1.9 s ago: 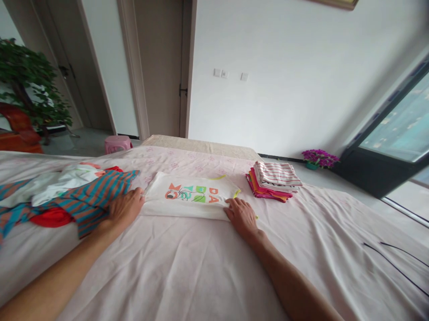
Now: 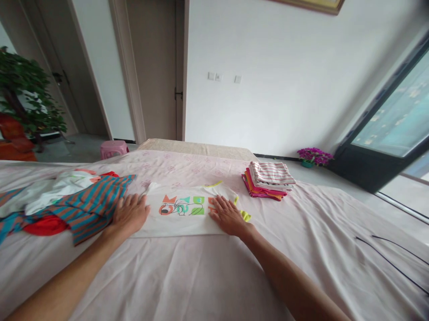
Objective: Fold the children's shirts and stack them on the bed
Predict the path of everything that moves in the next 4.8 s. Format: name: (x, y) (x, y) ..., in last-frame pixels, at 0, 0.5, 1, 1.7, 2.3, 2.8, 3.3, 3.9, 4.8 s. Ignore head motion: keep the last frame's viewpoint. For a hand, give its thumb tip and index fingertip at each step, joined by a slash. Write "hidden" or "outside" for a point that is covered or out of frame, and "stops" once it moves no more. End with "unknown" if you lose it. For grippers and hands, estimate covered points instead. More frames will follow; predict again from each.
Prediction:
left hand: (147, 206)/(145, 196) (174, 198)/(172, 188) (162, 195)/(159, 185) (162, 194)/(158, 185) (162, 195)/(159, 186) (162, 195)/(159, 186) (162, 194)/(158, 186) (154, 189)/(154, 180) (139, 208)/(145, 208)
right hand: (213, 215)/(214, 201) (208, 202)/(209, 190) (229, 187)/(231, 187) (216, 189)/(215, 192) (227, 195)/(224, 193) (232, 197)/(229, 197) (228, 192)/(226, 191) (215, 193)/(211, 188) (225, 204)/(218, 204)

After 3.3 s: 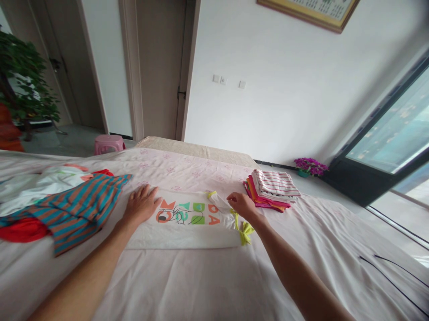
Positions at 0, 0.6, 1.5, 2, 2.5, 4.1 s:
left hand: (159, 198)/(156, 189) (151, 191)/(152, 182) (134, 214)/(141, 213) (133, 217)/(139, 221) (172, 215)/(172, 204) (152, 201)/(148, 203)
right hand: (231, 200)/(228, 199) (216, 200)/(213, 194) (228, 214)/(220, 213) (233, 217)/(223, 217) (205, 226)/(204, 210) unknown

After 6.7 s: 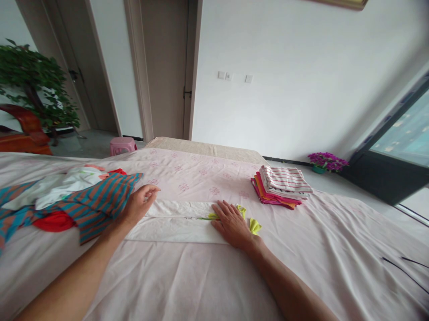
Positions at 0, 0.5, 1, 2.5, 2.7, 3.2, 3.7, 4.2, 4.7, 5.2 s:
white printed shirt with yellow trim: (188, 222) (187, 222) (187, 222) (188, 222) (188, 222) (189, 222) (190, 221) (198, 223) (205, 223) (208, 223)
left hand: (156, 193)/(157, 191) (152, 204)/(148, 196) (147, 202)/(153, 191) (153, 209)/(144, 205) (150, 210)/(141, 209) (148, 211)/(142, 213) (159, 204)/(155, 202) (181, 202)/(177, 198) (194, 205)/(190, 198) unknown

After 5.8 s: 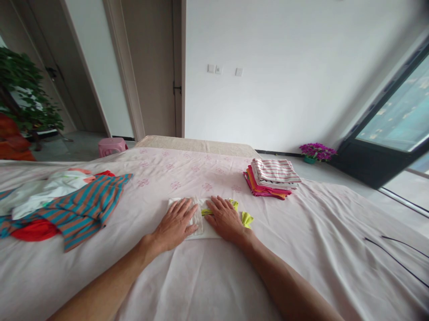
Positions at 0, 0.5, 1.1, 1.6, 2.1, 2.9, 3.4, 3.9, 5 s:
white printed shirt with yellow trim: (201, 219) (199, 219) (200, 219) (203, 219) (222, 222) (233, 218) (227, 220) (223, 220) (246, 182)
left hand: (196, 226)/(199, 208) (183, 214)/(183, 201) (172, 211)/(165, 200) (180, 212)/(179, 203) (219, 204)/(216, 191) (230, 217)/(226, 202) (227, 222)/(226, 205) (178, 211)/(178, 200) (179, 212)/(181, 203)
right hand: (207, 216)/(206, 202) (206, 216)/(206, 202) (212, 212)/(209, 200) (219, 209)/(211, 208) (219, 198)/(211, 197) (244, 206)/(236, 198) (229, 203)/(228, 194) (227, 204)/(222, 193) (250, 173)/(249, 174)

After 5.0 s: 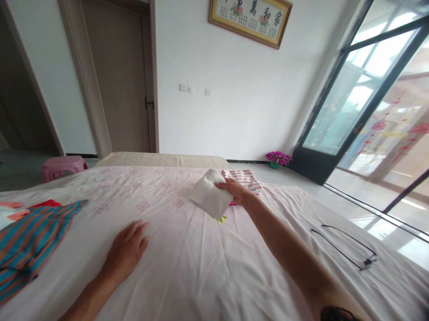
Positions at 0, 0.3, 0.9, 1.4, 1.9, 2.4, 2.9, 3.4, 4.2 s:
white printed shirt with yellow trim: (211, 194) (236, 168) (241, 177) (237, 182) (238, 177) (237, 177) (236, 178) stops
left hand: (144, 236)/(147, 225) (145, 235)/(147, 224) (146, 234)/(149, 223) (146, 233)/(149, 223) (146, 233)/(150, 223) (146, 233)/(150, 223) (146, 233)/(150, 223) (145, 233)/(150, 222) (127, 233)/(133, 220)
right hand: (214, 186)/(214, 186) (243, 164)/(242, 165) (245, 173)/(248, 172) (229, 174)/(232, 169) (237, 186)/(233, 177) (236, 178)/(233, 176) (234, 174)/(234, 170) (227, 177)/(227, 174) (181, 231)/(182, 216)

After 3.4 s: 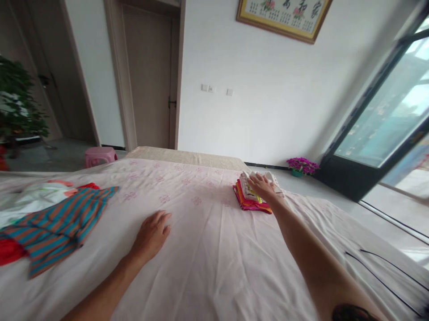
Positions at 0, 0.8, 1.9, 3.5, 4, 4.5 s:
teal and orange striped shirt: (64, 225) (64, 225) (52, 227) (115, 234) (113, 234) (154, 228)
white garment with coral trim: (32, 202) (32, 202) (32, 202) hidden outside outside
left hand: (167, 225)/(171, 215) (151, 222)/(157, 211) (108, 204)/(114, 195) unknown
right hand: (248, 181)/(248, 177) (199, 228)/(200, 214) (201, 226)/(201, 216) (206, 224)/(203, 216) (180, 246)/(177, 230) (224, 214)/(220, 209)

